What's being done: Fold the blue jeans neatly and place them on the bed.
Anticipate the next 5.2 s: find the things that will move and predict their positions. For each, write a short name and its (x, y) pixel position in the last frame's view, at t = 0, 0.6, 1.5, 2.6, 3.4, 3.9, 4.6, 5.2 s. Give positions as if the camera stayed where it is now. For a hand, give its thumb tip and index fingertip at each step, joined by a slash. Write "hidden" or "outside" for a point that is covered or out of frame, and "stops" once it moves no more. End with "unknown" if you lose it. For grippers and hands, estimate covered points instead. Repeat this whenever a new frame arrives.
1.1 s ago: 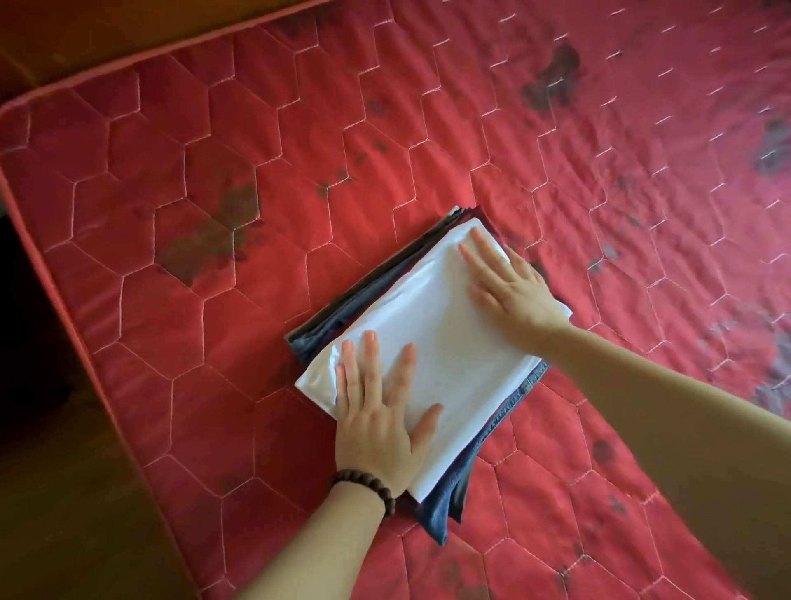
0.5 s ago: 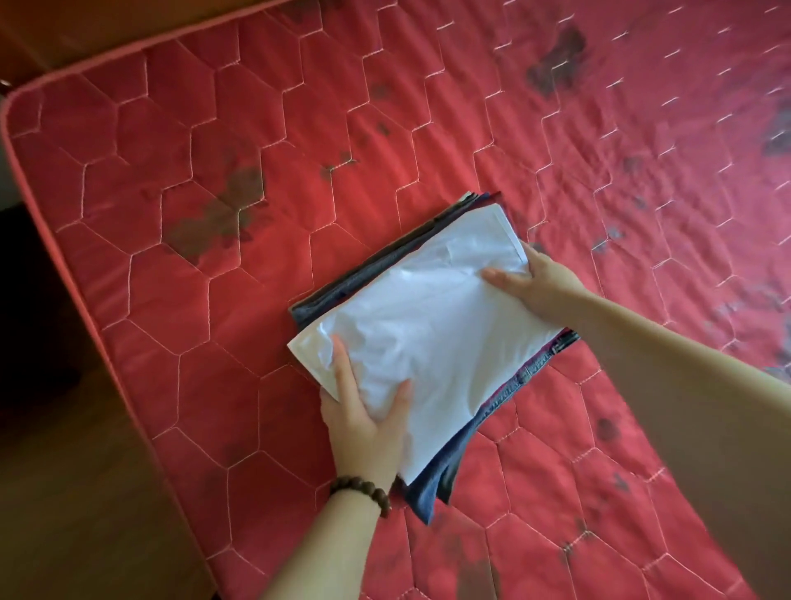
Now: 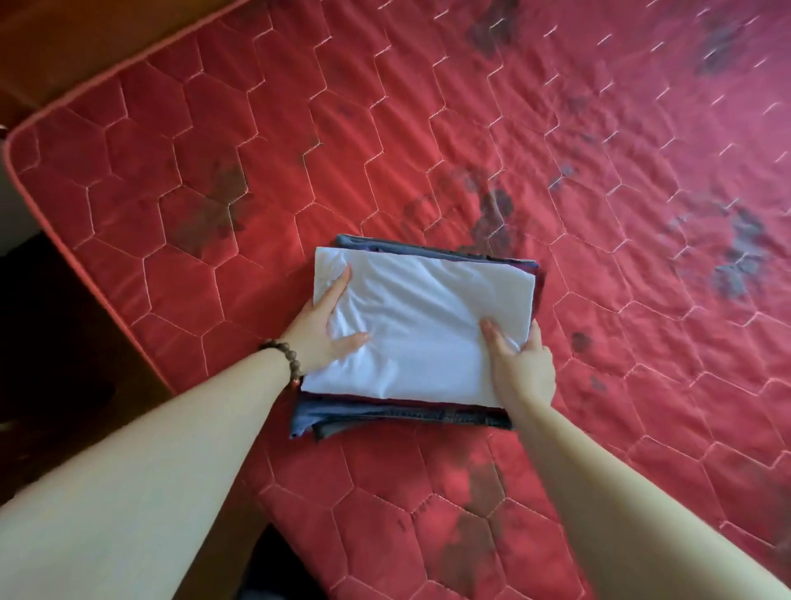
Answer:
stack of folded clothes with white shirt and blue jeans: (420, 334) (414, 344) hidden outside (50, 103) (3, 72) stops
left hand: (370, 333)/(347, 263) (368, 318)/(360, 259) unknown
right hand: (487, 319)/(522, 315) (485, 343)/(503, 361) unknown

